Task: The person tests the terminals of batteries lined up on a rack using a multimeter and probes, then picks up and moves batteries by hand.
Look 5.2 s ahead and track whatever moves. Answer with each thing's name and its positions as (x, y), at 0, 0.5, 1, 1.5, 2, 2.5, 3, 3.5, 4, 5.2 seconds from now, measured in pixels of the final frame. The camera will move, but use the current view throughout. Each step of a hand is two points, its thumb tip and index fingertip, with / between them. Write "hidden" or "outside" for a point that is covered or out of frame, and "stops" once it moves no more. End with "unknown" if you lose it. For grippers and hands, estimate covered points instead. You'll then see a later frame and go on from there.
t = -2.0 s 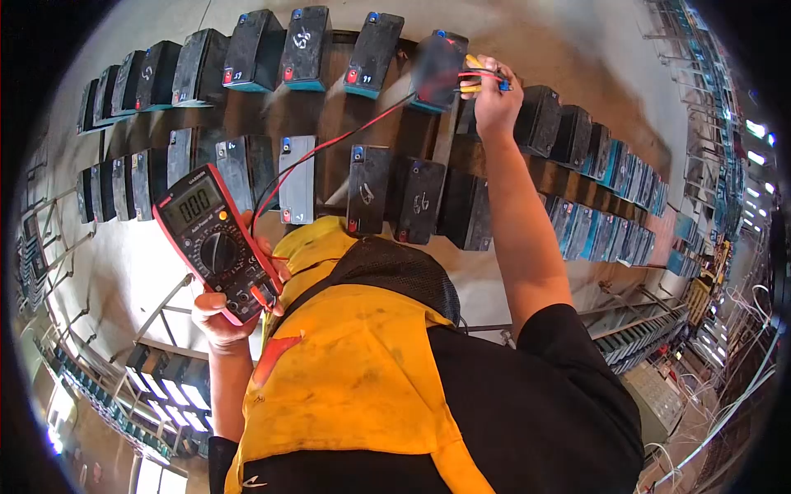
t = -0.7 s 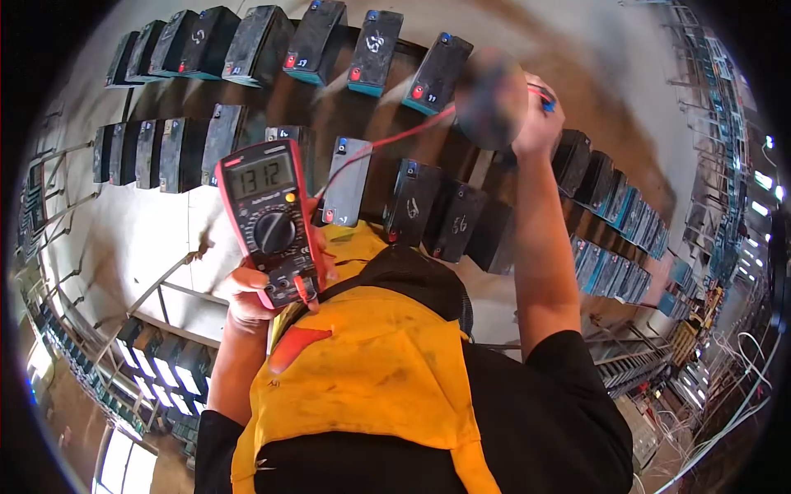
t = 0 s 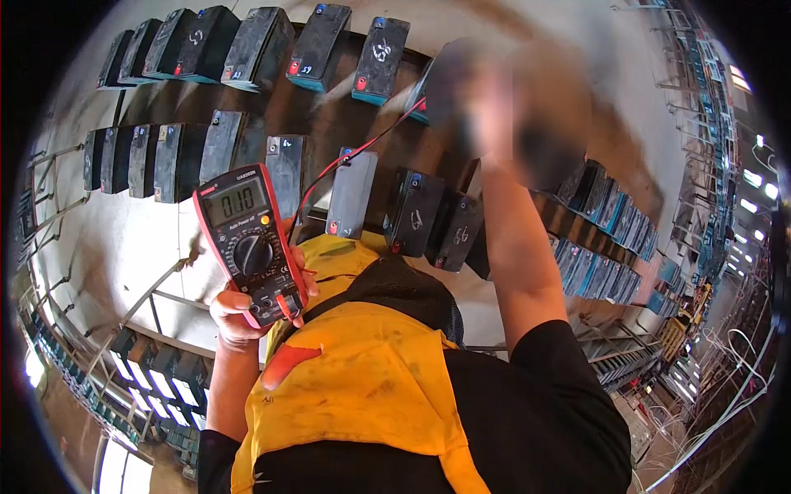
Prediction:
red digital multimeter: (251, 247) (239, 237) (209, 233) (191, 228) (193, 217) (181, 213) (164, 213) (162, 209) (157, 215) (76, 207)
pair of test probes with red and black leads: hidden hidden (429, 56) (410, 52) (413, 51) (396, 39) (337, 34) (335, 32) (340, 32) (188, 38)
left hand: (244, 302)/(286, 221) (220, 293)/(279, 220) (193, 284)/(249, 211) (176, 273)/(229, 208) (171, 263)/(232, 199) (157, 259)/(219, 197) (145, 255)/(197, 196) (140, 250)/(194, 192) (137, 258)/(191, 194) (63, 234)/(96, 193)
right hand: (492, 70)/(484, 70) (488, 71)/(483, 67) (450, 42)/(443, 43) (419, 32)/(416, 35) (418, 31)/(416, 35) (403, 18)/(401, 20) (342, 12)/(343, 16) (343, 10)/(345, 15) (347, 17)/(346, 14) (185, 19)/(199, 19)

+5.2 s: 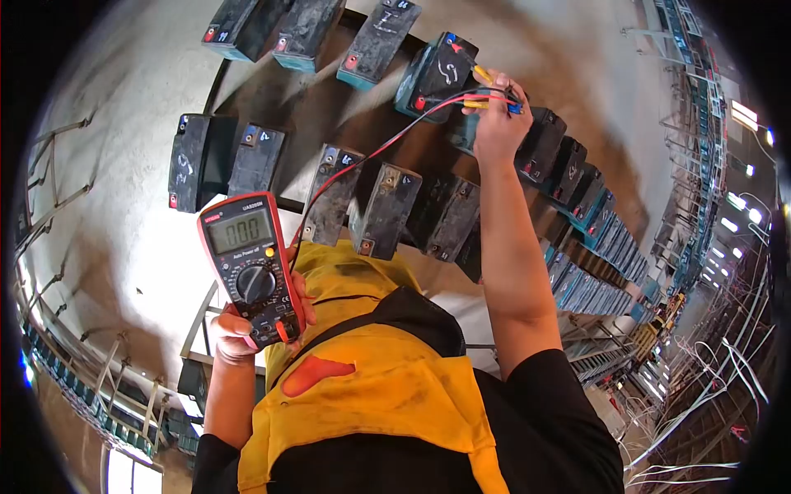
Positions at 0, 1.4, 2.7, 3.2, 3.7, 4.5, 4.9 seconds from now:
red digital multimeter: (252, 272) (245, 256) (169, 335) (86, 301) (66, 299) (68, 299) (73, 300)
pair of test probes with red and black leads: (482, 91) (483, 83) (415, 312) (277, 293) (197, 189) (181, 180) (185, 178)
left hand: (244, 327)/(291, 247) (222, 312)/(289, 237) (167, 376)/(193, 308) (85, 336)/(100, 278) (67, 329)/(78, 273) (69, 334)/(83, 273) (70, 336)/(90, 277)
right hand: (505, 77)/(492, 72) (497, 70)/(490, 62) (428, 315)/(427, 305) (278, 288)/(281, 281) (198, 189)/(201, 175) (181, 169)/(187, 156) (182, 161)/(189, 151)

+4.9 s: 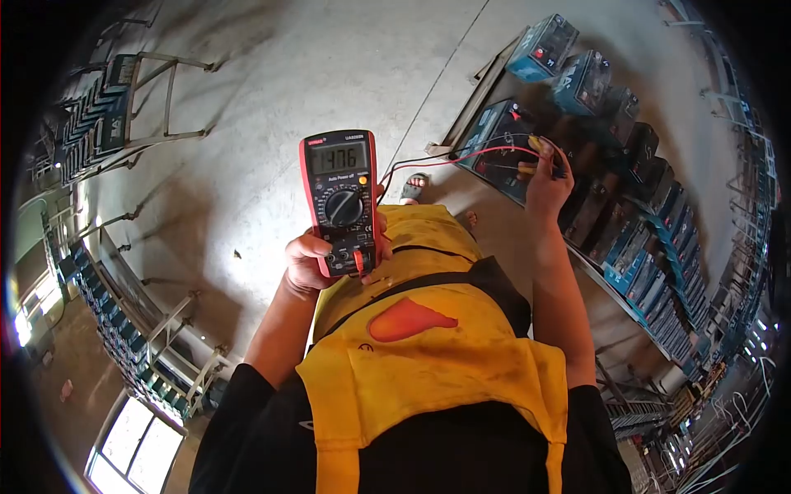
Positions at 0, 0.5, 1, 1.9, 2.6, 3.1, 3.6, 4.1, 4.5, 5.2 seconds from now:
red digital multimeter: (341, 204) (352, 199) (351, 198) (534, 242) (609, 367) (613, 391) (618, 407) (564, 443) (520, 453) (521, 455)
pair of test probes with red and black leads: (531, 156) (529, 157) (539, 247) (517, 343) (534, 376) (523, 404) (518, 403) (459, 398) (419, 393) (417, 423)
left hand: (319, 249)/(379, 190) (330, 244)/(390, 187) (329, 240)/(385, 185) (502, 274)/(535, 244) (597, 385)/(595, 365) (612, 400)/(601, 386) (624, 410)/(609, 400) (572, 447)/(555, 435) (527, 459)/(513, 443) (527, 461)/(513, 445)
right hand: (545, 144)/(540, 138) (544, 147)/(538, 139) (557, 239)/(545, 233) (518, 343)/(518, 342) (536, 376)/(536, 373) (528, 406)/(521, 401) (522, 405)/(516, 401) (462, 404)/(456, 395) (422, 398)/(417, 389) (420, 427)/(419, 422)

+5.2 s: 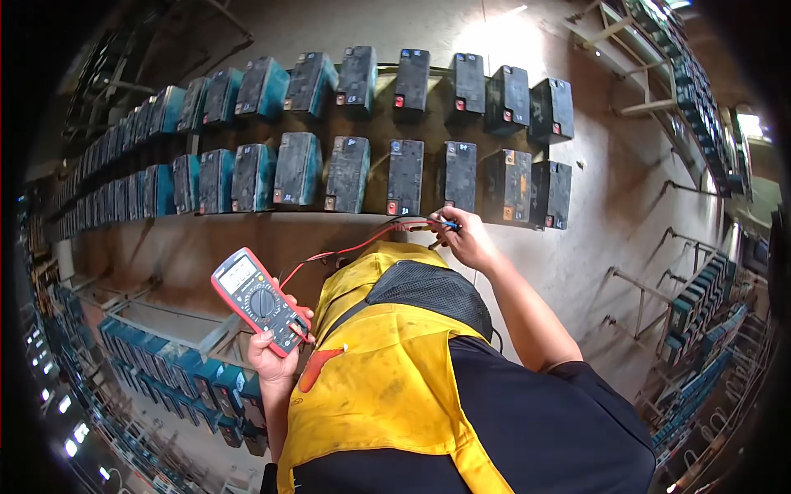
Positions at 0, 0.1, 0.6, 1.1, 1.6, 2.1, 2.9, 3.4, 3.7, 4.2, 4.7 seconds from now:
red digital multimeter: (261, 301) (252, 312) (205, 274) (220, 241) (233, 224) (227, 224) (169, 289) (154, 373) (185, 346) (208, 354) (234, 345)
pair of test probes with red and black leads: (441, 228) (432, 217) (436, 103) (437, 72) (434, 67) (436, 71) (377, 123) (224, 263) (194, 276) (255, 240) hidden
left hand: (267, 334)/(273, 282) (260, 344)/(264, 291) (208, 310)/(226, 252) (219, 273)/(245, 224) (231, 256)/(258, 210) (215, 256)/(259, 202) (172, 323)/(188, 262) (168, 405)/(167, 355) (192, 379)/(191, 319) (215, 378)/(220, 331) (240, 380)/(248, 333)
right hand: (434, 222)/(435, 222) (428, 207)/(425, 208) (444, 86)/(434, 94) (441, 58)/(433, 64) (440, 51)/(431, 59) (437, 58)/(433, 57) (381, 105)/(377, 114) (362, 110)/(364, 98) (400, 84)/(437, 78) (402, 89)/(431, 89) (426, 91)/(422, 86)

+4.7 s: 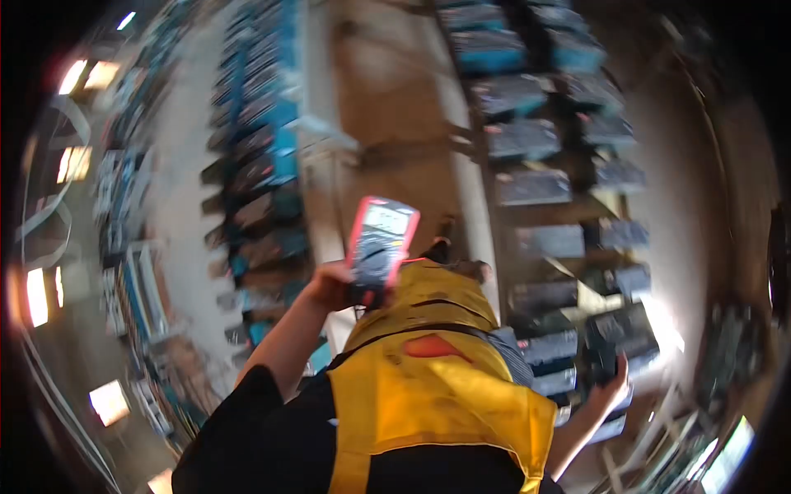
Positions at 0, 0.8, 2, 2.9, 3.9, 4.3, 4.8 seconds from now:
red digital multimeter: (378, 251) (261, 274) (231, 219) (199, 75) outside outside outside
pair of test probes with red and black leads: hidden hidden hidden (396, 87) outside outside outside
teal battery with dark top: (622, 337) (381, 197) (244, 151) stops
left hand: (346, 278)/(394, 257) (251, 303)/(277, 273) (222, 249)/(242, 213) (188, 93)/(225, 58) (213, 2)/outside outside outside
right hand: (616, 360)/(619, 350) (384, 211)/(397, 192) (261, 192)/(247, 188) (393, 95)/(399, 96) (379, 1)/outside outside outside

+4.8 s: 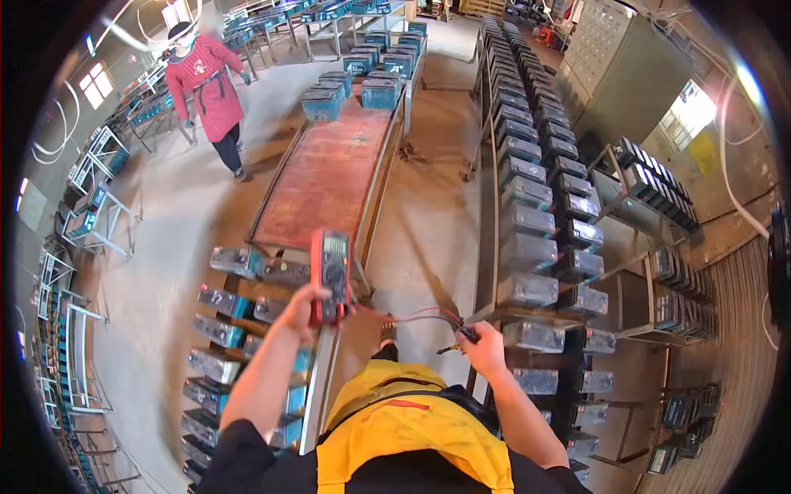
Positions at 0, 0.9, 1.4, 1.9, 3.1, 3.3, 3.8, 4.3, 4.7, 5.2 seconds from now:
red digital multimeter: (330, 277) (429, 115) (477, 246) (531, 362) (519, 367) (524, 372) (511, 342) (500, 308) (500, 311) (518, 401)
pair of test probes with red and black leads: (462, 336) (490, 250) (526, 388) (523, 393) (504, 480) (502, 489) (506, 468) (493, 450) (471, 461) outside
left hand: (324, 289)/(344, 285) (429, 110)/(433, 123) (465, 250)/(482, 260) (520, 358)/(521, 373) (518, 362)/(507, 374) (520, 366)/(510, 382) (499, 333)/(503, 356) (489, 294)/(494, 326) (489, 294)/(495, 330) (508, 399)/(509, 412)
right hand: (457, 334)/(464, 331) (489, 255)/(494, 253) (521, 390)/(527, 387) (523, 404)/(534, 394) (501, 482)/(512, 480) (500, 491)/(510, 490) (507, 467)/(516, 465) (492, 448)/(499, 450) (472, 455)/(472, 461) outside

